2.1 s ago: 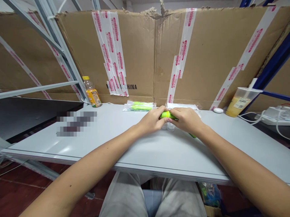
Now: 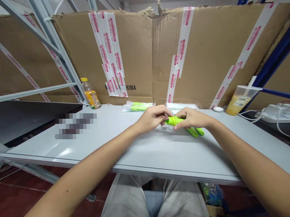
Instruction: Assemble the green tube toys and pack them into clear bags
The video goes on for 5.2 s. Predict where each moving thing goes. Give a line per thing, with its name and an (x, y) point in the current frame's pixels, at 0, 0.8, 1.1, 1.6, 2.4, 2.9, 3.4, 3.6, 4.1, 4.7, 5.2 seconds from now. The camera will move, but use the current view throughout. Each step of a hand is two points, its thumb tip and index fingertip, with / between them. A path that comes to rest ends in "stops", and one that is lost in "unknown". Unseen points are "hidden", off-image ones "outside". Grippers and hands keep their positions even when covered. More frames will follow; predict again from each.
green tube handle: (181, 123) (180, 124) (180, 122) (189, 109) (206, 124) (205, 124) (205, 125) (205, 125) (203, 125) (202, 125) (199, 124)
yellow ring: (169, 121) (168, 121) (166, 118) (157, 111) (156, 119) (156, 126) (155, 128) (157, 127) stops
left hand: (168, 117)/(172, 118) (165, 117)/(168, 120) (165, 115)/(164, 118) (155, 110)/(156, 109) (155, 120)/(155, 119) (154, 128)/(155, 121) (155, 127)/(154, 125) (156, 130)/(155, 125) (157, 130)/(156, 124) (148, 113)/(147, 115) (146, 112)/(144, 114)
right hand: (174, 130)/(179, 128) (172, 131)/(180, 127) (171, 128)/(180, 126) (180, 107)/(184, 108) (196, 117)/(200, 115) (194, 118)/(199, 116) (193, 119)/(198, 117) (193, 119)/(198, 117) (192, 118)/(197, 118) (193, 115)/(197, 117) (191, 114)/(194, 116)

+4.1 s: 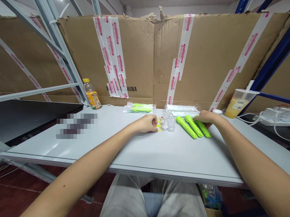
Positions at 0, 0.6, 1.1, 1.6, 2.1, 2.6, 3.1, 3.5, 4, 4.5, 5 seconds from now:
green tube handle: (203, 127) (202, 127) (199, 126) (196, 126) stops
green tube handle: hidden hidden hidden hidden hidden hidden hidden (143, 106) (143, 106) (141, 106) (150, 92)
clear plastic bag: hidden hidden hidden hidden hidden hidden hidden (142, 106) (141, 106) (140, 106) (149, 92)
left hand: (157, 131)/(156, 126) (149, 114)/(147, 116) (146, 114)/(144, 115) (146, 114)/(144, 115) (142, 113)/(141, 114) (140, 111)/(139, 113) (137, 108)/(137, 110) (132, 107)/(132, 107) (131, 107)/(125, 105) (131, 107)/(125, 106) (136, 95)/(131, 97)
right hand: (192, 120)/(197, 120) (193, 117)/(196, 119) (191, 116)/(194, 118) (187, 116)/(191, 118) (186, 113)/(192, 118) (189, 117)/(192, 117) (188, 118)/(192, 118) (192, 117)/(191, 118) (192, 117)/(190, 119) (193, 109)/(194, 112) (188, 99)/(188, 101)

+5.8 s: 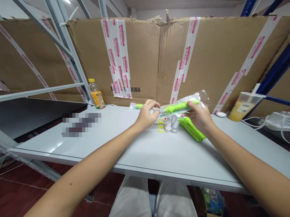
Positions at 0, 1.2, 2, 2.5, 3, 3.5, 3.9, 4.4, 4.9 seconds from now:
green tube handle: (180, 107) (185, 103) (148, 94) (151, 96) (155, 97) (180, 106) (185, 121) (181, 126) (176, 122)
clear plastic bag: (183, 106) (187, 104) (194, 103) (186, 105) (184, 108) (185, 108) (187, 107) stops
clear dome cap: (162, 111) (169, 107) (134, 97) (136, 98) (140, 98) (158, 103) (162, 107) (159, 117) (154, 112)
white translucent light insert: hidden hidden (137, 96) (139, 97) (143, 97) (162, 103) (165, 109) (163, 119) (158, 113)
left hand: (156, 112)/(159, 110) (165, 112)/(164, 108) (131, 97)/(130, 97) (135, 97)/(133, 98) (138, 97)/(135, 98) (157, 101)/(154, 101) (162, 109)/(164, 104) (167, 114)/(160, 123) (158, 107)/(151, 114)
right hand: (187, 102)/(188, 102) (195, 99)/(194, 99) (210, 102)/(207, 102) (197, 104)/(196, 102) (192, 109)/(192, 107) (187, 105)/(184, 109) (181, 118)/(175, 126) (180, 124)/(181, 132) (170, 125)/(177, 128)

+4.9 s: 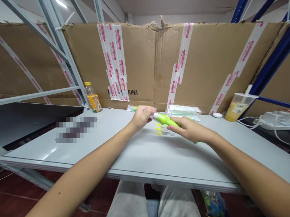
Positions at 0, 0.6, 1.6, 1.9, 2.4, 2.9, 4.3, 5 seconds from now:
green tube handle: (173, 124) (178, 132) (175, 130) (175, 123) (182, 115) (182, 118) (179, 120) (178, 120)
clear dome cap: (152, 115) (154, 117) (156, 119) (156, 115) (163, 108) (164, 112) (160, 116) (161, 115)
white translucent light insert: (155, 116) (157, 118) (161, 122) (162, 117) (169, 109) (169, 113) (165, 116) (164, 116)
left hand: (155, 110)/(149, 117) (158, 109)/(152, 119) (162, 114)/(153, 123) (161, 111)/(151, 119) (168, 117)/(164, 108) (162, 115)/(166, 110) (164, 117)/(153, 121) (162, 111)/(150, 119)
right hand: (168, 127)/(174, 130) (171, 120)/(163, 139) (169, 138)/(172, 139) (170, 127)/(173, 127) (178, 118)/(181, 119) (179, 121)/(184, 121) (176, 123)/(178, 124) (175, 123)/(176, 122)

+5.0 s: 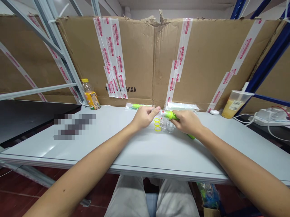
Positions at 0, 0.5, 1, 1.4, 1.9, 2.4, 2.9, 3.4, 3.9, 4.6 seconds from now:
green tube handle: (176, 118) (177, 116) (177, 116) (177, 117) (176, 117) (177, 116) (177, 115) (178, 115) (178, 115) (187, 107)
clear dome cap: (159, 113) (160, 110) (160, 110) (159, 112) (158, 112) (159, 110) (160, 108) (160, 109) (158, 108) (162, 119)
white translucent light insert: (163, 113) (164, 110) (164, 111) (164, 112) (163, 113) (164, 111) (165, 110) (164, 111) (165, 110) (183, 91)
left hand: (160, 108)/(148, 116) (161, 115)/(161, 107) (160, 113)/(160, 109) (160, 115)/(158, 112) (161, 112)/(150, 117) (160, 112)/(159, 103) (159, 109)/(154, 113) (160, 111)/(156, 112) (160, 110)/(155, 111) (165, 117)/(160, 116)
right hand: (173, 120)/(174, 120) (174, 118)/(175, 119) (174, 118)/(176, 120) (173, 119)/(176, 120) (173, 119)/(176, 121) (175, 118)/(176, 119) (174, 118)/(177, 119) (174, 118)/(177, 119) (174, 118)/(177, 119) (178, 105)/(184, 110)

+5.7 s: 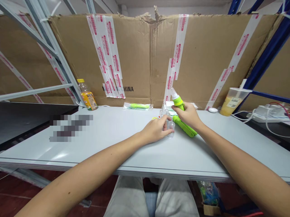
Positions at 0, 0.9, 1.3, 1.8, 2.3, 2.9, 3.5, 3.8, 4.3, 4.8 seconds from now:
green tube handle: (181, 107) (177, 113) (179, 110) (179, 110) (179, 110) (176, 111) (170, 118) (169, 118) (172, 120) (175, 120)
white translucent light insert: (174, 93) (163, 106) (155, 105) (162, 127) (163, 127) (163, 130) stops
left hand: (173, 132)/(171, 123) (163, 113)/(158, 107) (152, 104)/(148, 105) (163, 128)/(160, 126) (165, 130)/(162, 127) (166, 121)/(161, 111) (169, 123)/(163, 116) (167, 120)/(164, 116) (164, 119)/(170, 113) (165, 120)/(170, 119)
right hand: (173, 107)/(180, 112) (173, 115)/(176, 116) (177, 112)/(181, 114) (177, 112)/(182, 113) (177, 113)/(181, 114) (175, 114)/(177, 115) (166, 120)/(170, 118) (166, 119)/(171, 119) (170, 120)/(169, 118) (170, 122)/(171, 124)

